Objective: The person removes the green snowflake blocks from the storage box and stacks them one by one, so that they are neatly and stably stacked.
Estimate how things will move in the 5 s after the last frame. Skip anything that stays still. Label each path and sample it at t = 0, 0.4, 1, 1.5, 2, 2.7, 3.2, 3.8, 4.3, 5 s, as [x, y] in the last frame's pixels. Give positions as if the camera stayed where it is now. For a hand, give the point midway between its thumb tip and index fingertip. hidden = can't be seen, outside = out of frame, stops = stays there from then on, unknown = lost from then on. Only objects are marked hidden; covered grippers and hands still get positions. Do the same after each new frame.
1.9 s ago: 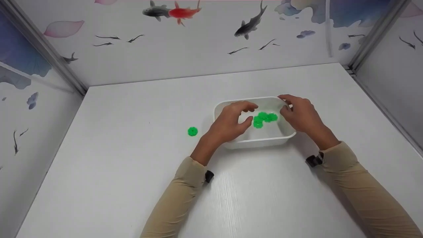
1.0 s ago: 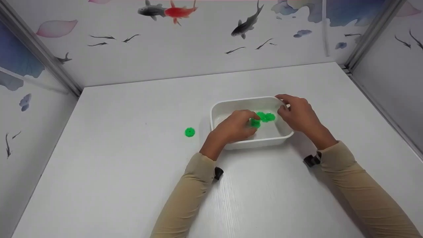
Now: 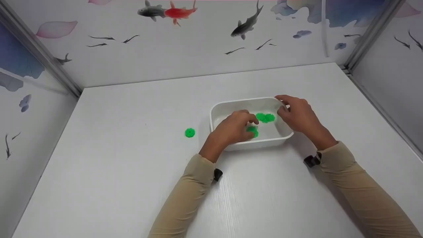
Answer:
green snowflake block: [251, 129] [251, 129] [250, 130] [250, 130] [248, 122] [243, 112] [227, 108] [216, 107] [206, 110] [193, 120]
left hand: [257, 130] [258, 130] [257, 130] [255, 130] [256, 123] [250, 115] [234, 111] [223, 109] [213, 112] [202, 122]

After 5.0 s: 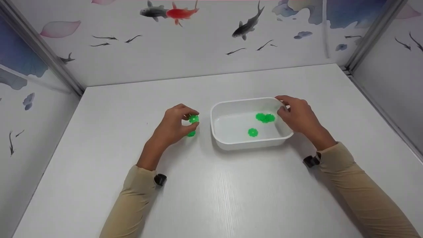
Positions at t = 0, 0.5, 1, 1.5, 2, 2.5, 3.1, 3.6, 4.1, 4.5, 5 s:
green snowflake block: [194, 119] [191, 128] [190, 130] stops
left hand: [202, 121] [199, 129] [198, 131] [198, 132] [197, 132] [198, 132] [198, 131] [207, 119] [223, 120] [237, 119] [255, 117]

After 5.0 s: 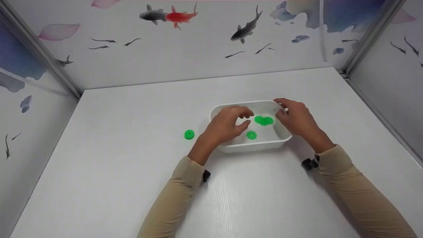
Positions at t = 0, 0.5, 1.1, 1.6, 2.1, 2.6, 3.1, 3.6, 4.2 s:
green snowflake block: [251, 135] [251, 135] [252, 135] [250, 135] [249, 132] [256, 124] [250, 120] [243, 120] [219, 125]
left hand: [254, 120] [256, 128] [257, 136] [257, 136] [257, 134] [262, 127] [257, 123] [250, 123] [227, 128]

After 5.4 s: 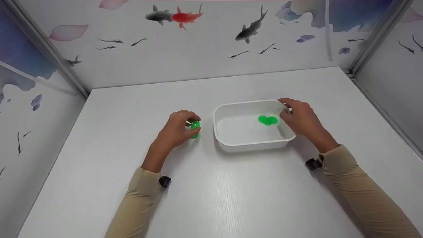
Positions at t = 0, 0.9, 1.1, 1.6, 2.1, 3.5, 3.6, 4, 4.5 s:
left hand: [204, 125] [202, 132] [202, 133] [202, 133] [201, 133] [219, 115] [223, 115] [234, 113] [249, 112]

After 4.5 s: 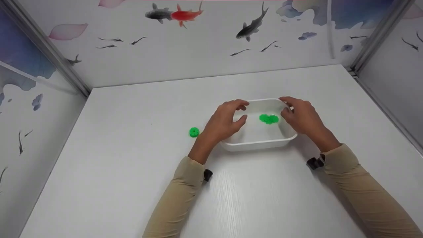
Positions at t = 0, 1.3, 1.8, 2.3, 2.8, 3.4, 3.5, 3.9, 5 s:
green snowflake block: [264, 118] [264, 119] [261, 121] [261, 123] [261, 125] [259, 126] [259, 126] [256, 126] [252, 121]
green snowflake block: [268, 120] [268, 120] [268, 120] [267, 123] [265, 126] [262, 127] [262, 127] [260, 125] [259, 124]
left hand: [250, 111] [266, 122] [264, 125] [264, 127] [267, 129] [264, 128] [265, 129] [262, 129] [259, 122]

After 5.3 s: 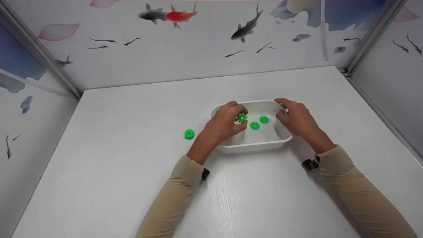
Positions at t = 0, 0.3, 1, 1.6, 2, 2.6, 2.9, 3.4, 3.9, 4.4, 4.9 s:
green snowflake block: [242, 118] [237, 115] [219, 115] [209, 119] [199, 117] [194, 122] [191, 124] [188, 131] stops
left hand: [250, 119] [245, 118] [227, 118] [217, 121] [208, 120] [203, 122] [199, 126] [198, 132] stops

